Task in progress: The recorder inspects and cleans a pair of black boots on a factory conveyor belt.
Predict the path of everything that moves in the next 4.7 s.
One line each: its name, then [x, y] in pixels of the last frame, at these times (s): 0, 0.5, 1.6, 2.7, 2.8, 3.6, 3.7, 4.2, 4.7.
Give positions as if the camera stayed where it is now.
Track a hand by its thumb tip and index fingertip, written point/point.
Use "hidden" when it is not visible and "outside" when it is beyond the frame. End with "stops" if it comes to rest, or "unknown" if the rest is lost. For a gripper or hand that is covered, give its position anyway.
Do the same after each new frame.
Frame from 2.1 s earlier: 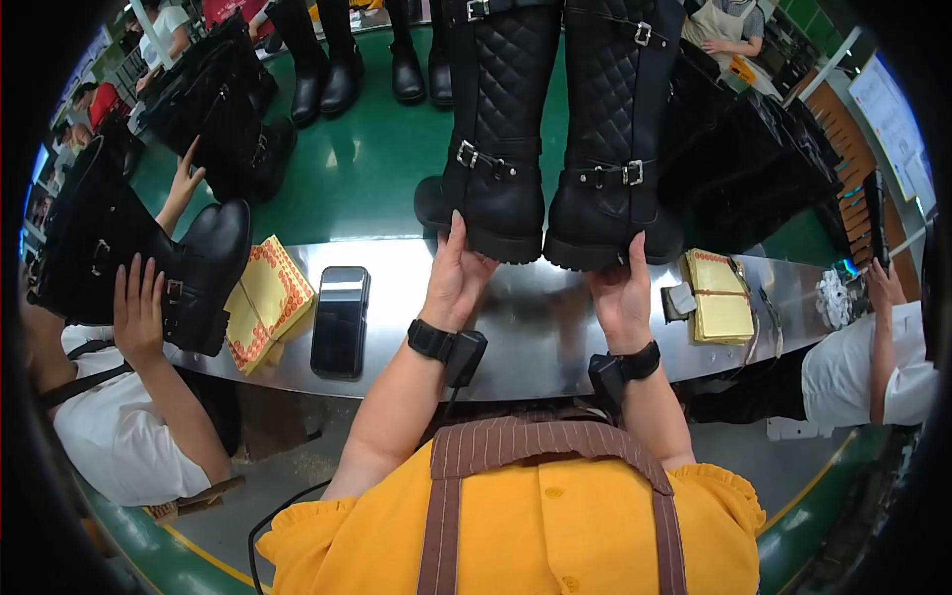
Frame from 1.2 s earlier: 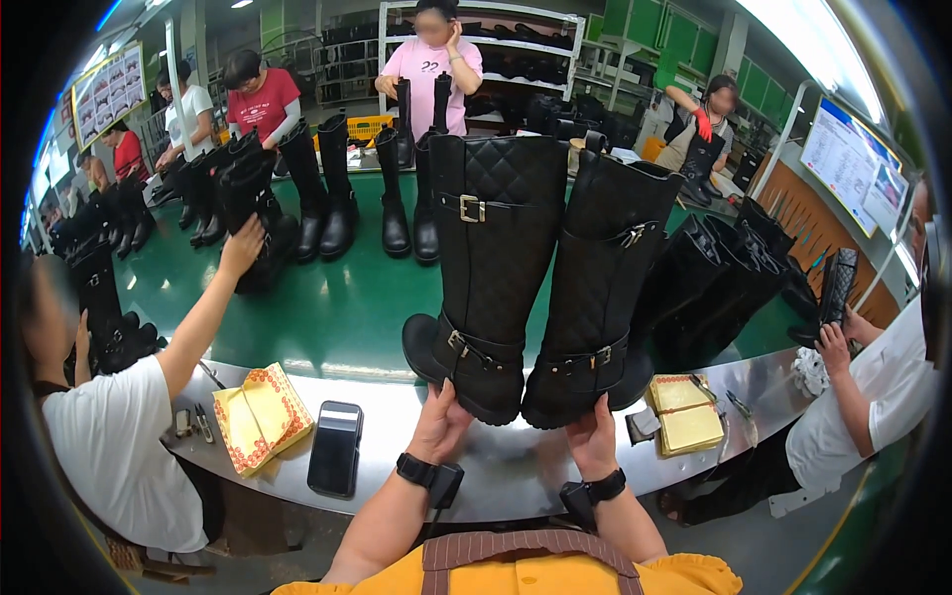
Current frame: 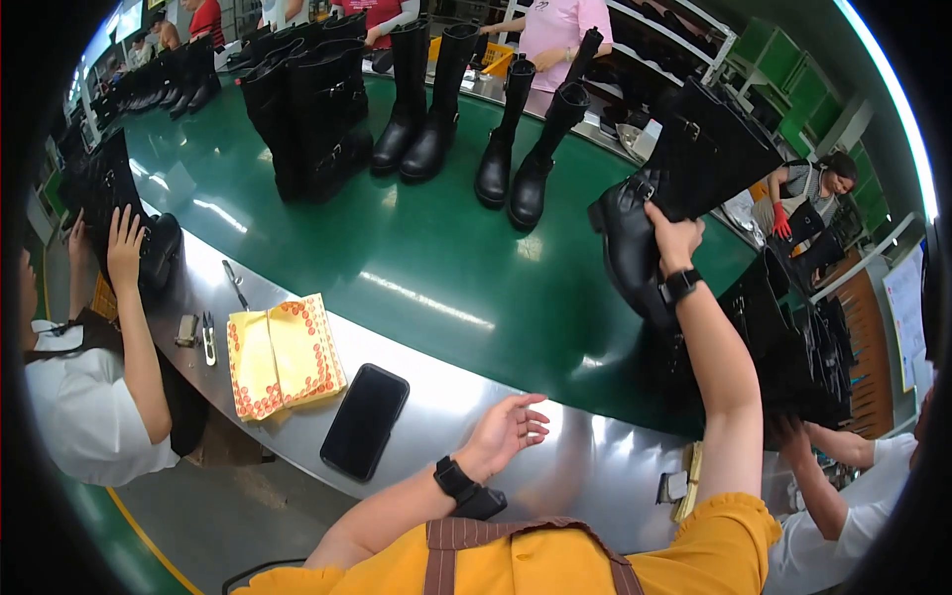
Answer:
tall black buckled boot: [677, 186] [669, 195] [677, 221] stops
tall black buckled boot: [643, 275] [633, 199] stops
tall black buckled boot: [736, 327] [736, 327] [690, 303] [501, 330] [503, 331] [515, 439] [521, 454] [516, 342] [504, 334]
tall black buckled boot: [759, 381] [759, 381] [720, 345] [708, 445] [712, 446] [726, 487] stops
left hand: [523, 397]/[543, 401] [520, 402]/[533, 405] [554, 414]/[552, 398] [535, 484]/[541, 455] [536, 487]/[542, 456] outside outside [581, 485]/[534, 531] [523, 458]/[515, 444]
right hand: [645, 205]/[683, 212] [590, 262]/[619, 238] [772, 310]/[792, 297] [656, 495]/[665, 485] [661, 496]/[668, 486] [594, 458]/[618, 417] [615, 441]/[610, 412] [594, 442]/[599, 422] [539, 463]/[533, 476]

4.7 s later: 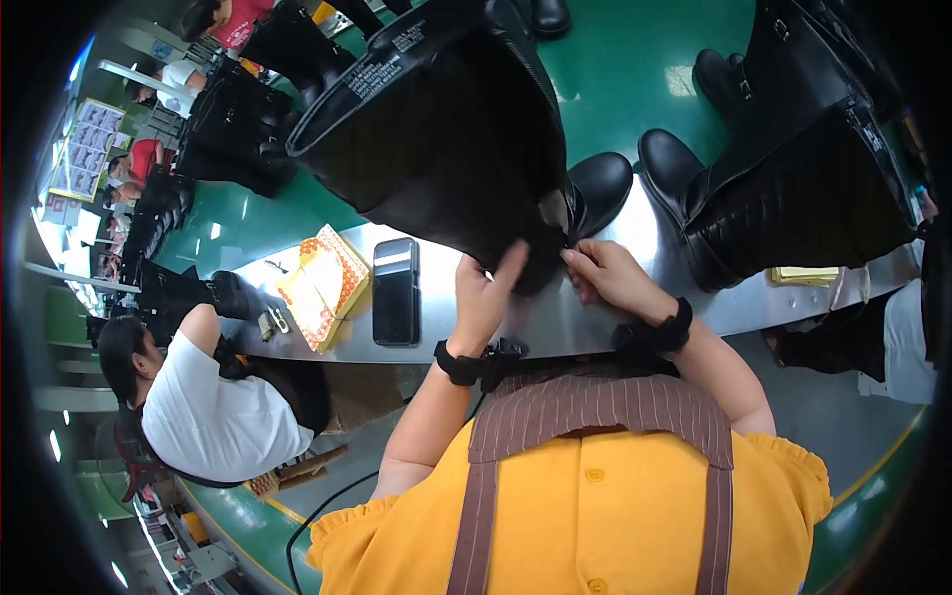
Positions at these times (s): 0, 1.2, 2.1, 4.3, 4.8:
tall black buckled boot: [469, 156] [448, 155] [468, 154] [451, 219] [442, 223]
tall black buckled boot: [773, 201] [773, 201] [792, 192] [742, 200] [760, 202]
left hand: [524, 252]/[515, 243] [544, 273]/[512, 241] [647, 263]/[646, 203] [543, 258]/[547, 221] [548, 268]/[570, 244]
right hand: [564, 256]/[571, 274] [542, 175]/[539, 233] [844, 310]/[869, 305] [690, 250]/[660, 227] [671, 268]/[658, 239]

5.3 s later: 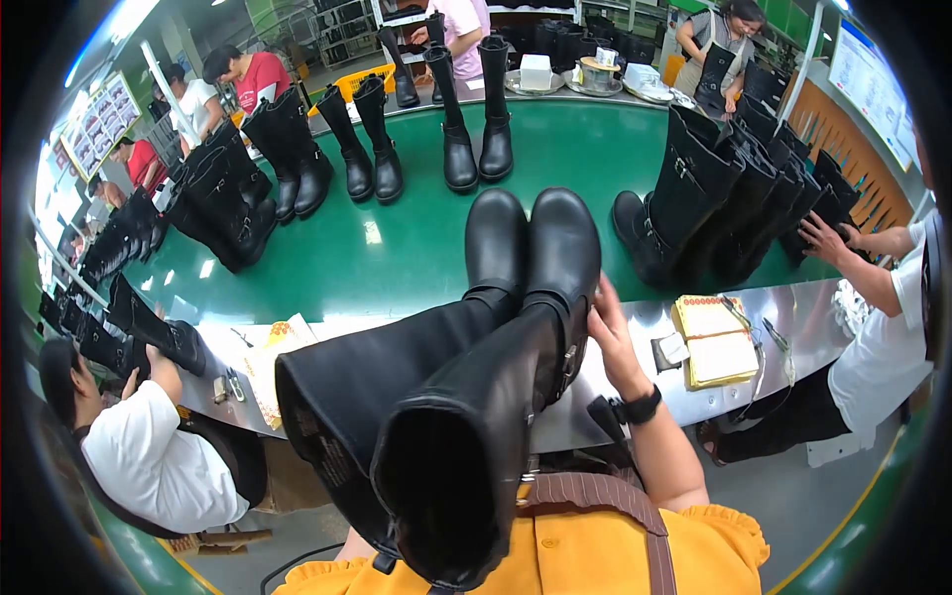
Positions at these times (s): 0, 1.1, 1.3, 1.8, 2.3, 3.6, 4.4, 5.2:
tall black buckled boot: [402, 357] [449, 238] [454, 245] [454, 214] [463, 240] [490, 258] [486, 284] [488, 296]
tall black buckled boot: [506, 372] [567, 226] [570, 226] [573, 200] [569, 224] [556, 263] [559, 277] [554, 281]
small brown cleaning block: [666, 353] [666, 353] [666, 353] [666, 353] [666, 353] [667, 349] [626, 367] [574, 338]
left hand: [530, 397]/[520, 349] [426, 331]/[464, 313] [427, 333]/[462, 313] [438, 337]/[464, 315] [436, 332]/[469, 314] [449, 334]/[505, 324] [448, 332]/[514, 321] [456, 333]/[512, 319]
right hand: [582, 314]/[589, 276] [627, 318]/[596, 308] [628, 315]/[597, 307] [623, 323]/[590, 307] [623, 316]/[591, 306] [661, 348]/[683, 333] [621, 373]/[640, 356] [582, 348]/[584, 326]

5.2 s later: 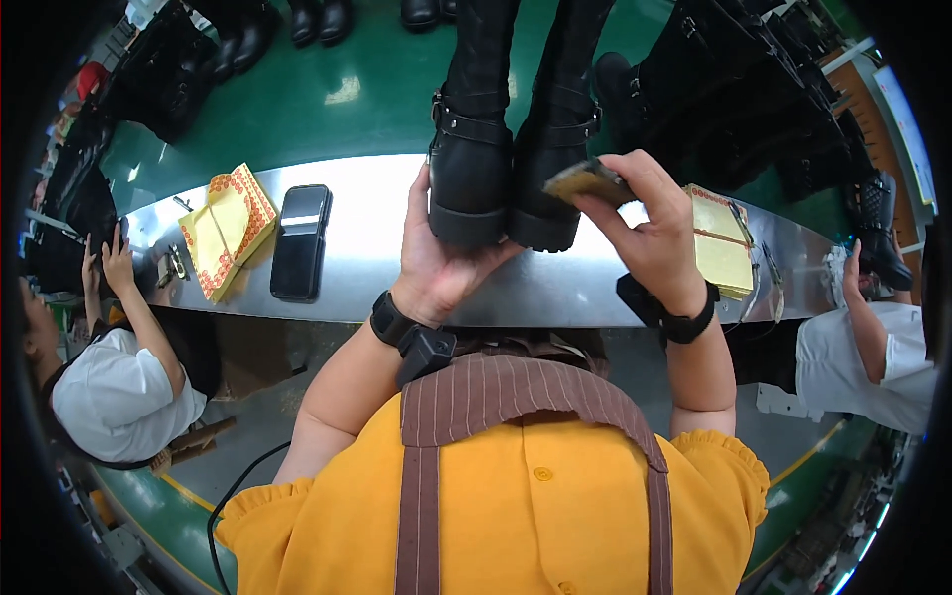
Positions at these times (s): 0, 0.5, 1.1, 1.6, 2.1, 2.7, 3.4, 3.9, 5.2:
tall black buckled boot: [473, 119] [450, 107] [446, 104] [449, 99] [436, 94] [414, 78] [475, 101] outside outside
tall black buckled boot: [558, 119] [533, 107] [531, 102] [532, 94] [532, 93] [512, 80] [556, 151] [516, 63] outside
small brown cleaning block: [589, 184] [617, 186] [608, 160] [567, 144] [600, 160] [653, 243] stops
left hand: [424, 168]/[498, 158] [417, 161]/[489, 148] [412, 160]/[488, 149] [415, 155]/[489, 144] [408, 154]/[478, 143] [394, 176]/[451, 166] [418, 194]/[456, 190] [389, 160]/[433, 163] [402, 164]/[422, 167]
right hand: [591, 204]/[600, 174] [617, 187]/[624, 168] [586, 189]/[593, 168] [552, 153]/[574, 144] [576, 175]/[591, 153] [656, 190]/[681, 117] [582, 24]/outside outside outside

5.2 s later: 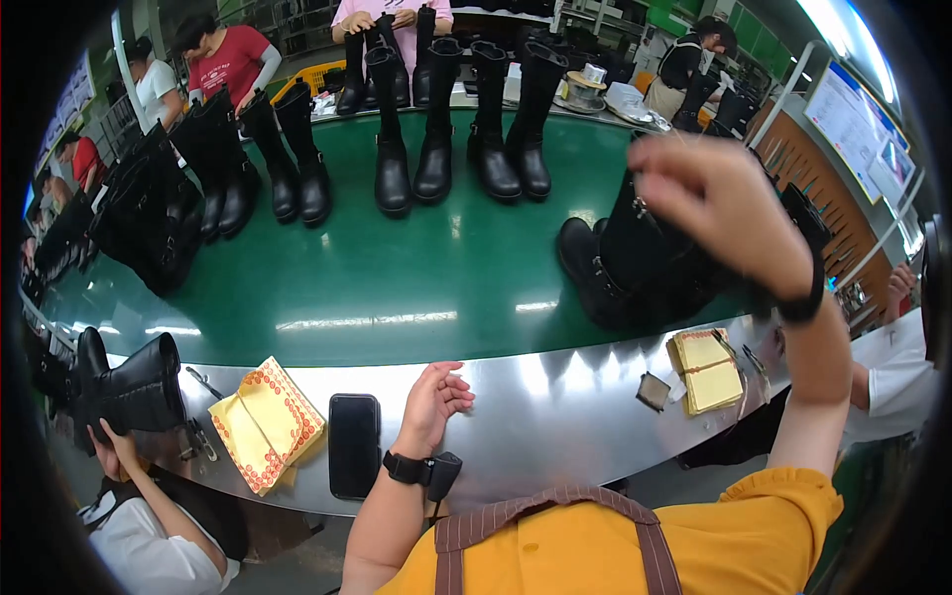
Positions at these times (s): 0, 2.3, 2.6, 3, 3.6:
pair of tall black boots: [632, 253] [632, 253] [618, 225] [613, 201] [327, 185]
right hand: [658, 202]/[655, 178] [632, 430]/[639, 434] stops

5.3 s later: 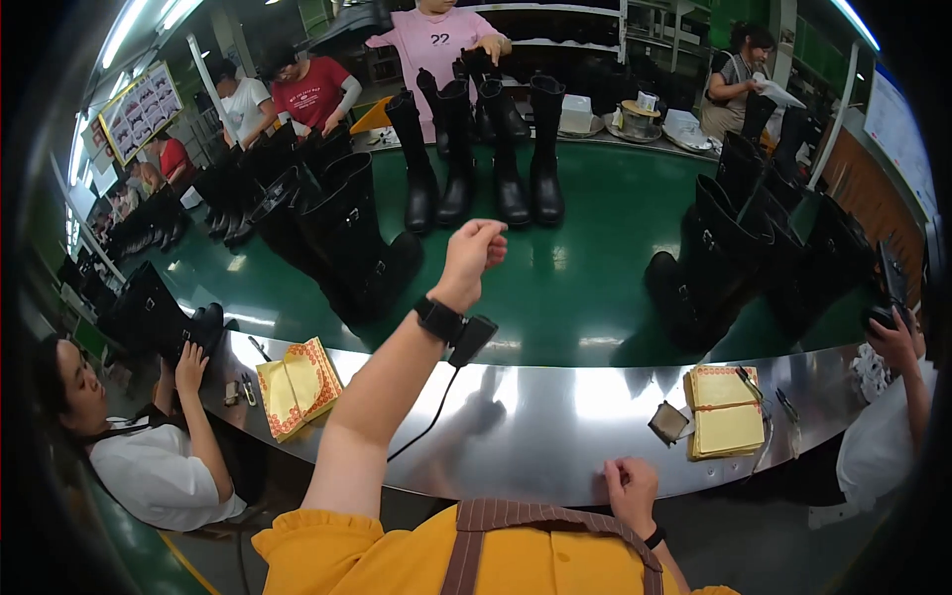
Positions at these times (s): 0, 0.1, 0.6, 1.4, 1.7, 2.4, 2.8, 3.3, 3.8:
pair of tall black boots: [711, 271] [711, 271] [711, 271] [711, 271] [711, 271] [711, 271] [711, 271] [711, 271] [685, 244]
left hand: [497, 233]/[501, 236] [496, 189]/[497, 189] [451, 118]/[442, 83] [420, 130]/[418, 120] [432, 135]/[411, 131] [447, 136]/[432, 100] [539, 249]/[539, 271] [525, 373]/[524, 388] [575, 395]/[555, 350]
right hand: [609, 465]/[615, 474] [594, 468]/[601, 478] [588, 472]/[595, 478] [589, 467]/[597, 472] [589, 469]/[597, 473] [591, 477]/[600, 482] [592, 468]/[600, 476] [750, 282]/[776, 221] [705, 213]/[742, 206]

